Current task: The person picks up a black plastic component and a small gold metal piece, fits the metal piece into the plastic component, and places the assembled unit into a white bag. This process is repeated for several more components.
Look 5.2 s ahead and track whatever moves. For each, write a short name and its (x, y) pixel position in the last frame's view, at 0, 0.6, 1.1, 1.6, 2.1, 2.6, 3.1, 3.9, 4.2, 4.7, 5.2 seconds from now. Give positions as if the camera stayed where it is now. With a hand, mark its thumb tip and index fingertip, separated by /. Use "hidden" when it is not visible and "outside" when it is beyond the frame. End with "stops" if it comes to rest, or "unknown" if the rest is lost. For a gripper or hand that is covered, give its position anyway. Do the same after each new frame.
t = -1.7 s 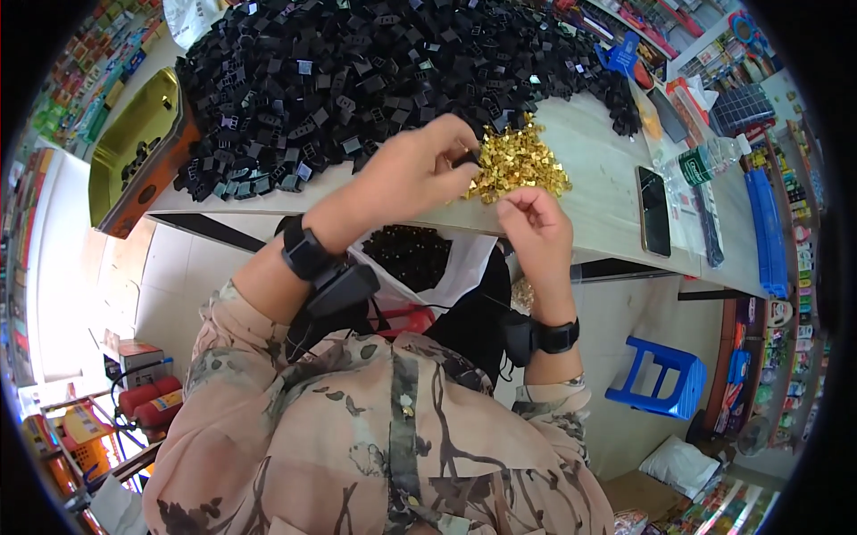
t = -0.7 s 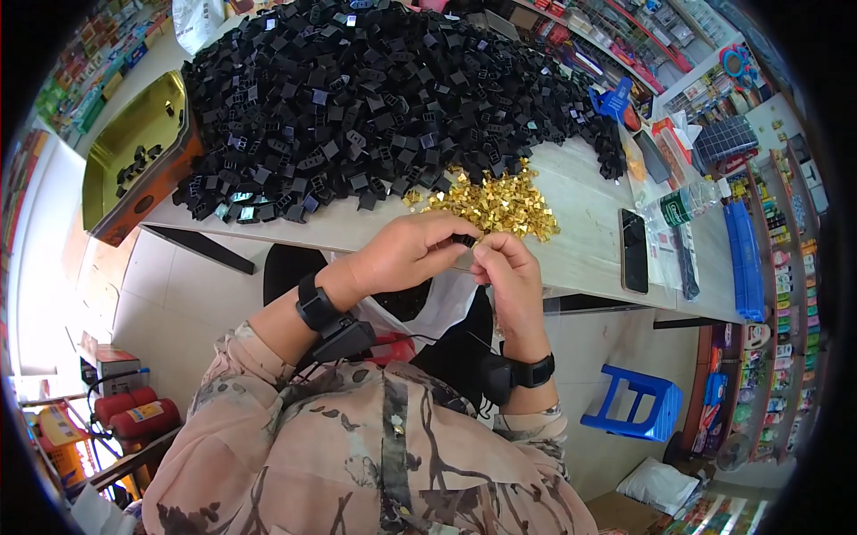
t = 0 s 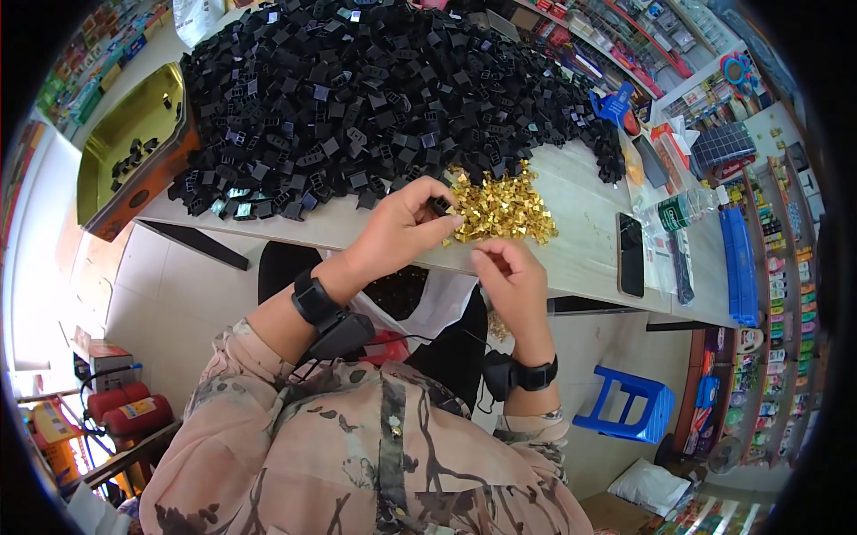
black plastic component: (438, 206) (453, 213) (457, 235) (463, 240) (453, 229) hidden hidden hidden hidden hidden hidden
black plastic component: hidden hidden hidden hidden hidden (443, 183) (449, 198) (459, 224) (458, 227) (448, 205) (446, 210)
small gold metal piece: hidden (490, 239) (471, 241) hidden hidden hidden hidden hidden hidden hidden hidden
left hand: (452, 223)/(457, 210) (451, 229)/(461, 209) (457, 247)/(469, 231) (457, 248)/(473, 231) (446, 232)/(464, 227) (435, 177)/(439, 177) (434, 182)/(437, 174) (457, 235)/(470, 213) (456, 238)/(469, 218) (453, 225)/(462, 206) (453, 224)/(460, 205)
right hand: (479, 253)/(483, 250) (492, 243)/(493, 240) (483, 246)/(480, 234) (475, 246)/(474, 247) (474, 245)/(477, 242) (468, 245)/(474, 240) (473, 239)/(479, 238) (488, 228)/(482, 224) (480, 233)/(475, 235) (469, 237)/(469, 239) (477, 232)/(476, 233)

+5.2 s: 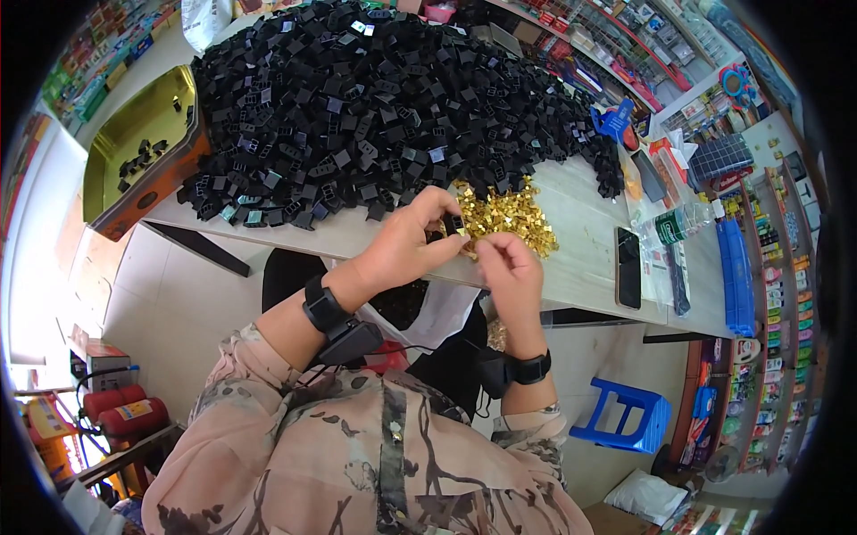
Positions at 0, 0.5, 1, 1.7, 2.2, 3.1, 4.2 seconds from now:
black plastic component: (451, 223) (464, 249) hidden hidden hidden hidden hidden
black plastic component: hidden hidden hidden hidden (483, 181) (461, 250) (440, 233)
left hand: (458, 238)/(464, 219) (462, 261)/(476, 239) (451, 212)/(456, 213) (465, 192)/(475, 187) (474, 187)/(478, 178) (458, 261)/(474, 246) (455, 249)/(459, 225)
right hand: (481, 245)/(479, 246) (481, 252)/(479, 253) (488, 259)/(487, 256) (478, 257)/(485, 253) (494, 250)/(496, 244) (473, 259)/(473, 251) (470, 259)/(482, 253)

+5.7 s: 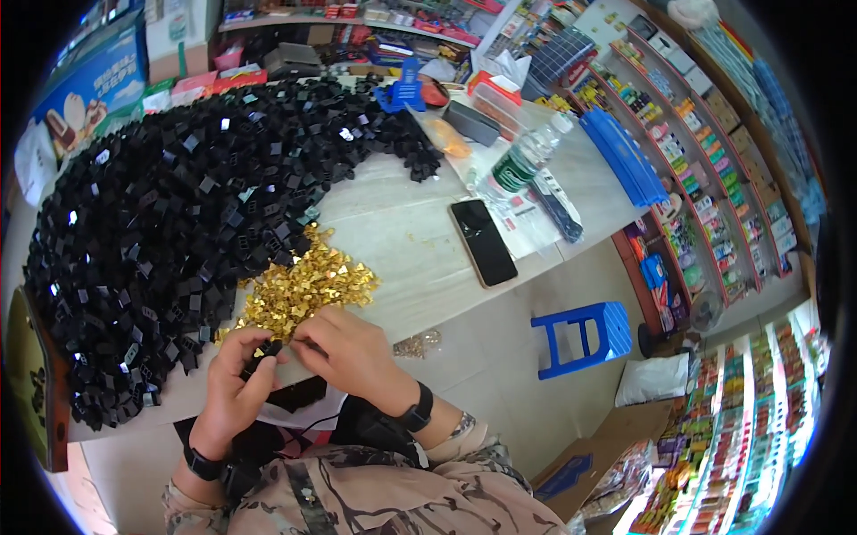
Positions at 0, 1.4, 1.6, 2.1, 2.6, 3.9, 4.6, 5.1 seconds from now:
black plastic component: (268, 350) (256, 341) (260, 344) (267, 341) (279, 347) (266, 330) hidden hidden
left hand: (271, 361)/(268, 335) (261, 343)/(266, 326) (268, 349)/(275, 330) (273, 348)/(276, 328) (284, 358)/(286, 337) (277, 334)/(285, 320) (280, 230)/(271, 219) (279, 234)/(275, 226)
right hand: (302, 344)/(306, 337) (296, 345)/(295, 336) (290, 346)/(291, 337) (294, 346)/(295, 343) (296, 348)/(302, 346) (337, 317)/(344, 304) (331, 313)/(337, 307) (342, 296)/(339, 280)

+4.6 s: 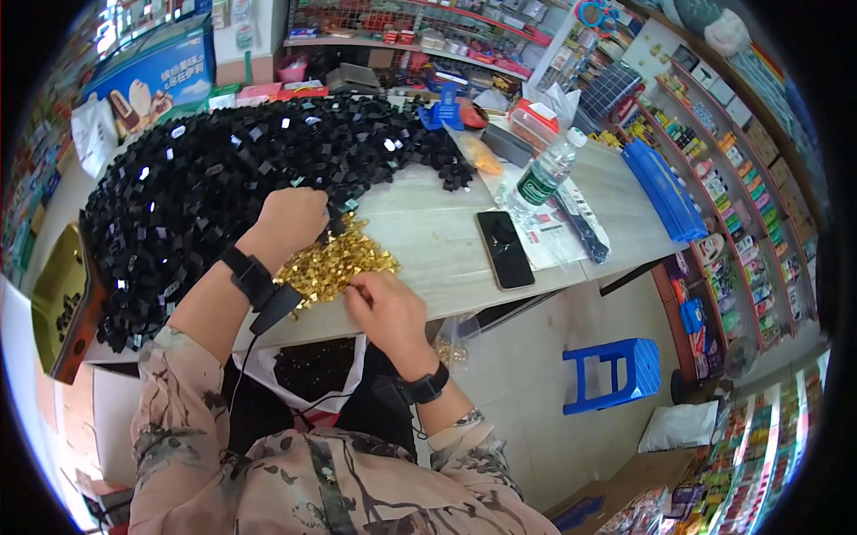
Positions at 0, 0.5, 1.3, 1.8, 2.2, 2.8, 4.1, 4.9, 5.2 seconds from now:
black plastic component: hidden (323, 208) (314, 304) (316, 310) (314, 308) (329, 308) (314, 292) (340, 310) (335, 309)
left hand: (321, 216)/(315, 206) (318, 214)/(316, 207) (314, 311)/(323, 298) (318, 315)/(324, 306) (320, 314)/(324, 300) (330, 315)/(336, 298) (321, 301)/(328, 283) (336, 322)/(346, 301) (336, 321)/(344, 302)
right hand: (354, 289)/(360, 285) (365, 276)/(366, 264) (340, 310)/(332, 294) (342, 312)/(332, 297) (335, 312)/(329, 296) (346, 306)/(346, 307) (378, 279)/(378, 281) (354, 308)/(357, 310) (352, 306)/(352, 308)

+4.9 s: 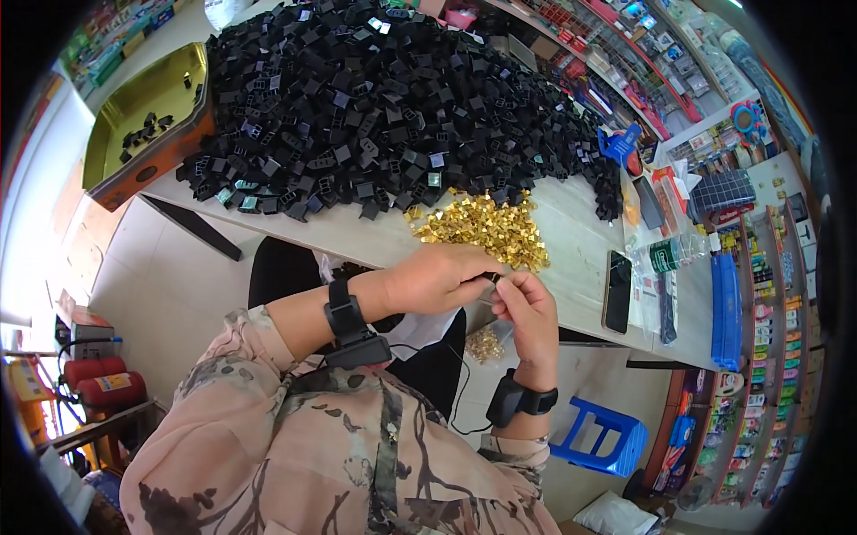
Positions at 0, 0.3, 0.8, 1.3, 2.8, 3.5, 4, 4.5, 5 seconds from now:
black plastic component: (490, 277) (488, 274) (398, 290) hidden hidden hidden hidden hidden hidden
black plastic component: hidden hidden hidden hidden (464, 257) (469, 274) (453, 229) (454, 238) (459, 243)
left hand: (481, 285)/(500, 271) (483, 285)/(500, 272) (407, 302)/(412, 284) (440, 207)/(443, 187) (458, 265)/(475, 249) (458, 282)/(477, 266) (461, 254)/(471, 236) (461, 249)/(468, 227) (458, 255)/(466, 240)
right hand: (502, 281)/(499, 283) (500, 278)/(494, 279) (497, 273)/(500, 268) (484, 262)/(492, 263) (488, 267)/(485, 264) (476, 277)/(477, 281) (499, 268)/(498, 265) (488, 272)/(496, 265) (494, 269)/(498, 269)

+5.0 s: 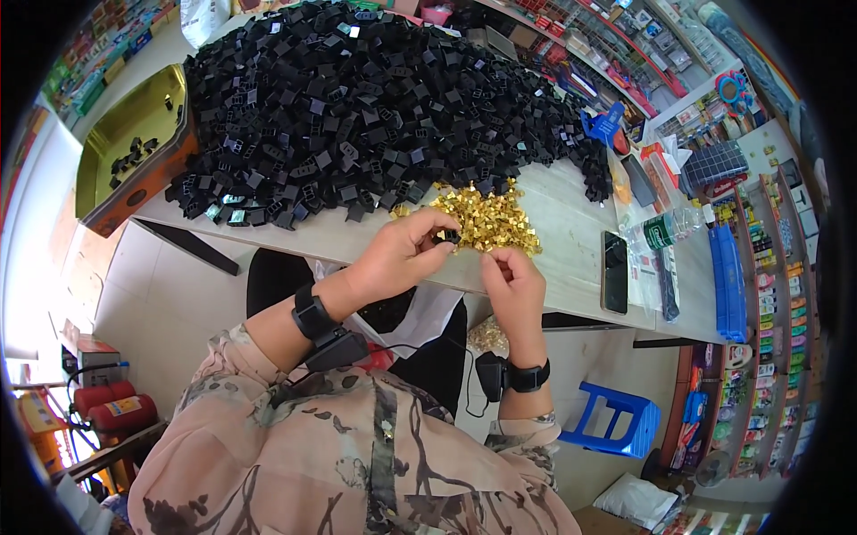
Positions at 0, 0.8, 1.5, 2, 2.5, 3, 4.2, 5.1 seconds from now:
black plastic component: (447, 237) (459, 256) hidden hidden hidden hidden hidden hidden
black plastic component: hidden hidden hidden (425, 145) (444, 249) (444, 253) (449, 258) (421, 224)
left hand: (447, 249)/(454, 233) (452, 267)/(471, 248) (422, 158)/(416, 142) (426, 157)/(422, 137) (446, 257)/(453, 239) (444, 265)/(457, 247) (440, 269)/(458, 251) (436, 237)/(438, 218)
right hand: (486, 260)/(490, 259) (471, 259)/(470, 262) (486, 256)/(492, 251) (479, 253)/(486, 250) (477, 252)/(474, 251) (463, 259)/(459, 261) (465, 263)/(462, 267) (445, 258)/(453, 255)

